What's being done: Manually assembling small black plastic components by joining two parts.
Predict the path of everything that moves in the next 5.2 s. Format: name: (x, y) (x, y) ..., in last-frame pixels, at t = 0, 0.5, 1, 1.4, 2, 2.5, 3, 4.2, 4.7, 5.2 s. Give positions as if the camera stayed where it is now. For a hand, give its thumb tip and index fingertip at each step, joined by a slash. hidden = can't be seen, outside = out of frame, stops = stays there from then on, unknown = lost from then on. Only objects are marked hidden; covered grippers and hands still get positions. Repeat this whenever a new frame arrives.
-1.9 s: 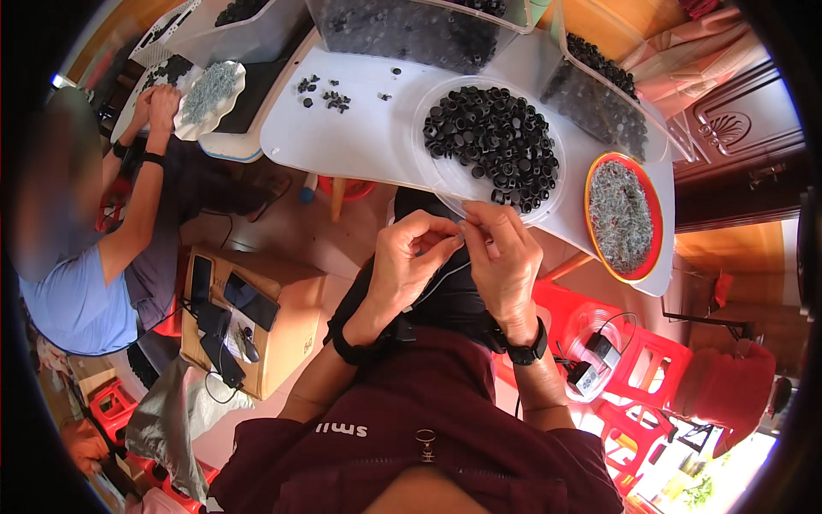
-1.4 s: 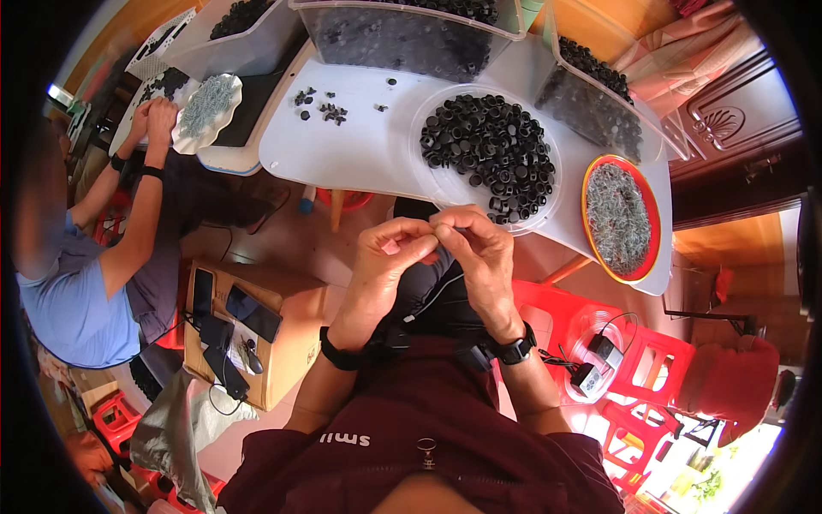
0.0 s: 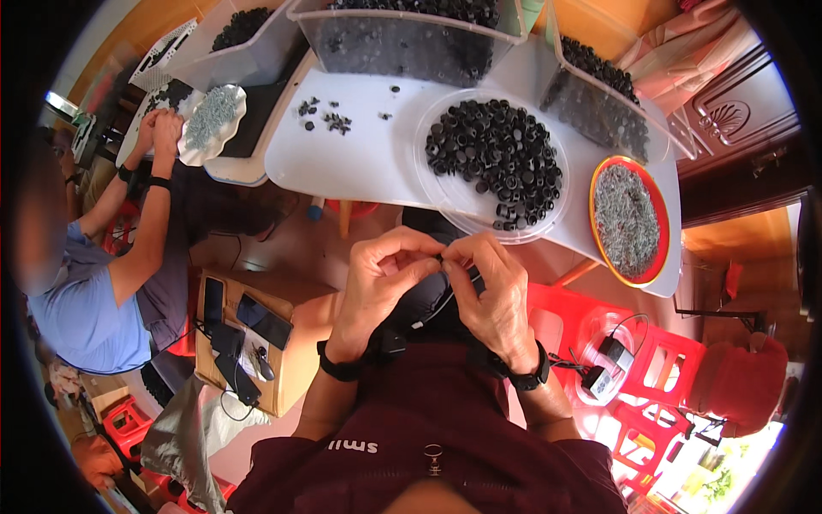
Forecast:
small black plastic insert: (439, 258) (451, 258) (455, 255) (459, 258) (468, 260) (494, 257) (529, 201) (502, 248) (504, 246) (496, 242)
round black plastic cap: hidden hidden hidden hidden hidden (445, 171) (453, 174) (450, 181) (450, 177) (448, 230)
left hand: (435, 265)/(439, 249) (442, 262)/(450, 249) (443, 256)/(452, 245) (445, 255)/(456, 249) (449, 252)/(459, 246) (443, 177)/(444, 165) (452, 181)/(454, 168) (448, 190)/(454, 174) (452, 186)/(458, 174) (442, 237)/(441, 225)
right hand: (454, 260)/(454, 255) (454, 265)/(462, 260) (457, 259)/(466, 254) (458, 264)/(461, 246) (464, 267)/(475, 248) (488, 262)/(503, 246) (517, 212)/(537, 190) (495, 258)/(510, 238) (498, 257)/(507, 236) (489, 253)/(496, 233)

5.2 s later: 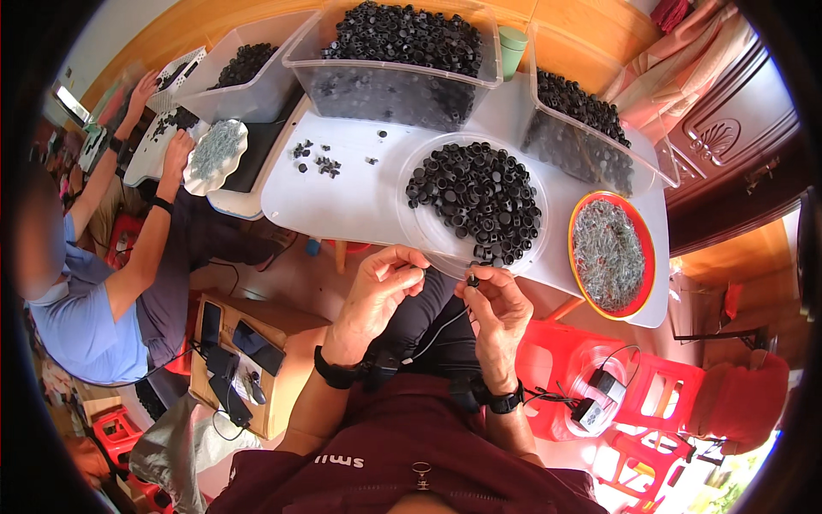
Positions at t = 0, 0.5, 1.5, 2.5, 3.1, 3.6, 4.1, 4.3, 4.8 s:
small black plastic insert: (471, 280) (463, 284) (441, 292) (433, 293) (440, 297) stops
round black plastic cap: (425, 270) (420, 273) (428, 289) (426, 289) (432, 295) stops
left hand: (419, 276)/(418, 265) (412, 274)/(420, 262) (413, 287)/(425, 271) (415, 287)/(426, 272) (420, 301)/(429, 279) (422, 301)/(429, 279) (420, 298)/(428, 280) (420, 299)/(427, 282) (425, 301)/(431, 277)
right hand: (466, 291)/(472, 273) (459, 293)/(464, 276) (440, 303)/(447, 284) (438, 302)/(443, 289) (441, 307)/(450, 297) stops

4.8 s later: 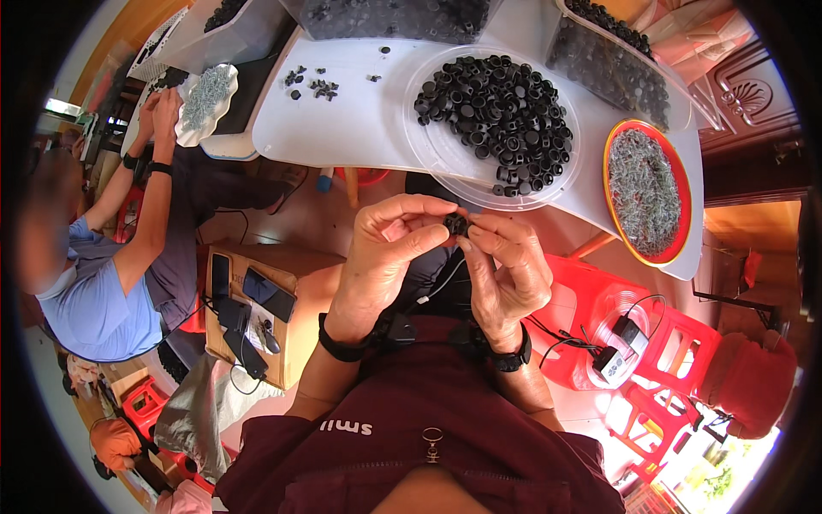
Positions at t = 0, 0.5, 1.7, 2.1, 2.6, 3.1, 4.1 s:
round black plastic cap: (456, 224) (455, 223) (457, 220) (449, 217) (457, 212) (459, 205) (454, 200)
left hand: (441, 232)/(447, 203) (443, 233)/(449, 205) (443, 228)/(455, 205) (437, 219)/(443, 201) (445, 217)/(457, 200) (443, 213)/(465, 196) (439, 205)/(453, 185)
right hand: (461, 236)/(476, 229) (458, 235)/(473, 229) (458, 229)/(471, 222) (454, 229)/(462, 211) (457, 226)/(467, 211) (457, 215)/(470, 204) (447, 212)/(467, 187)

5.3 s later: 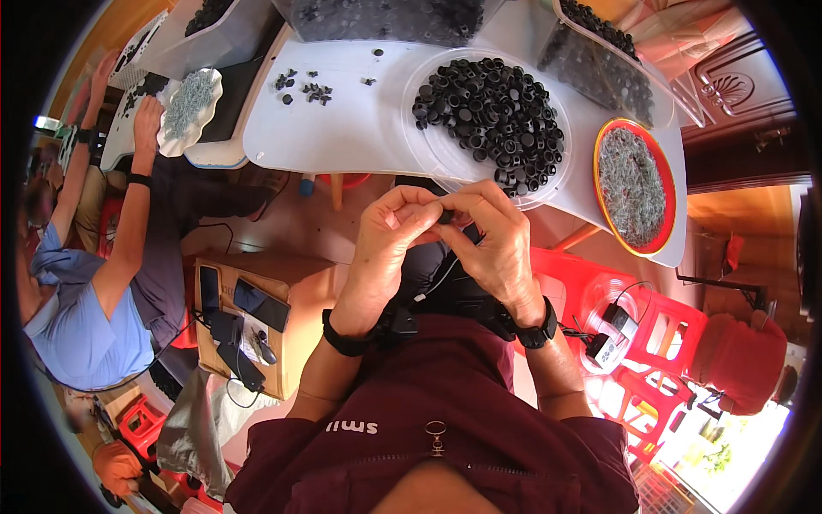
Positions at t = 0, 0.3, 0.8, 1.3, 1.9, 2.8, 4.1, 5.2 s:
round black plastic cap: (446, 216) (449, 216) (459, 218) (598, 129) hidden hidden hidden hidden
left hand: (431, 205)/(438, 201) (424, 205)/(446, 211) (430, 203)/(450, 211) (372, 117)/(371, 114) (385, 118)/(378, 119) (382, 121)/(385, 118) (430, 189)/(435, 172) (429, 199)/(435, 181)
right hand: (442, 226)/(445, 201) (437, 234)/(451, 201) (441, 231)/(459, 203) (584, 129)/(599, 122) (514, 121)/(513, 108) (496, 133)/(499, 119) (610, 186)/(611, 181) (621, 183)/(620, 173)

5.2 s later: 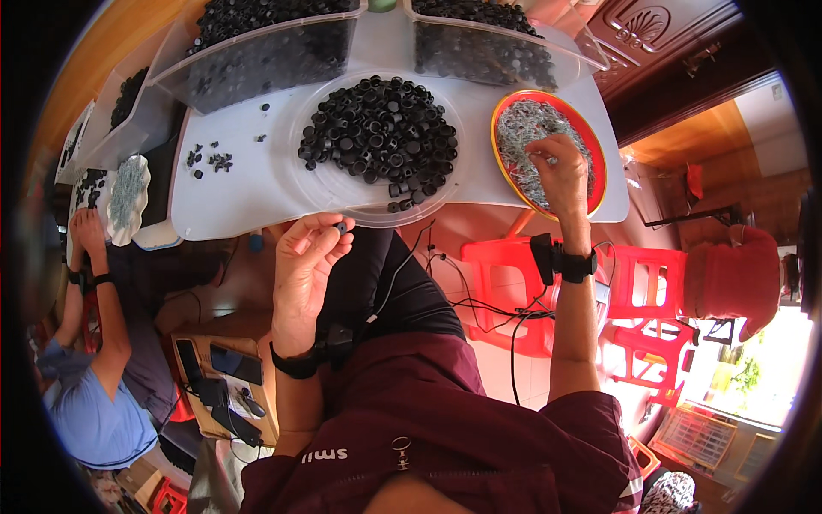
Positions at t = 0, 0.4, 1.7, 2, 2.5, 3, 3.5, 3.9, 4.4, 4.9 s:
small black plastic insert: (340, 227) (357, 233) (369, 247) (389, 232) (409, 230) (405, 227) (378, 232) (362, 238) stops
tiny metal spring: (529, 152) (413, 192) (375, 249) (398, 233) (411, 230) hidden hidden hidden hidden hidden
round black plastic cap: hidden hidden hidden hidden (362, 168) (363, 165) (349, 229) (353, 233) stops
left hand: (332, 232)/(335, 215) (339, 238)/(347, 215) (353, 247)/(356, 231) (369, 223)/(371, 213) (371, 170)/(361, 158) (368, 169)/(362, 156) (332, 228)/(344, 212) (337, 235)/(346, 216) stops
right hand: (536, 156)/(531, 146) (437, 208)/(425, 193) (369, 258)/(370, 241) (390, 246)/(392, 228) (403, 239)/(407, 221) (401, 238)/(406, 222) (380, 244)/(381, 224) (368, 246)/(366, 230) (367, 244)/(365, 232) unknown

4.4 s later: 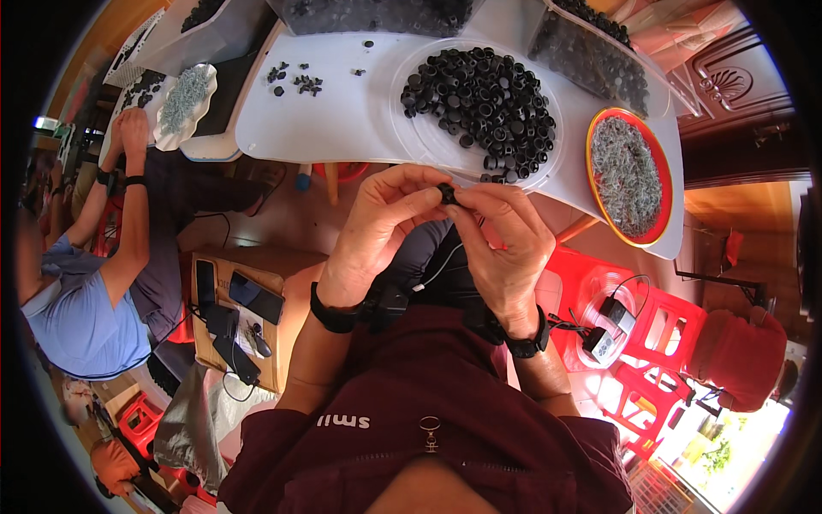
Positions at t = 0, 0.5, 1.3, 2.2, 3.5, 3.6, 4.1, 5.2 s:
left hand: (430, 193)/(442, 176) (428, 189)/(443, 174) (434, 205)/(450, 184) (433, 207)/(448, 188) (438, 208)/(451, 186) (437, 208)/(450, 187) (431, 197)/(437, 179) (427, 192)/(444, 175)

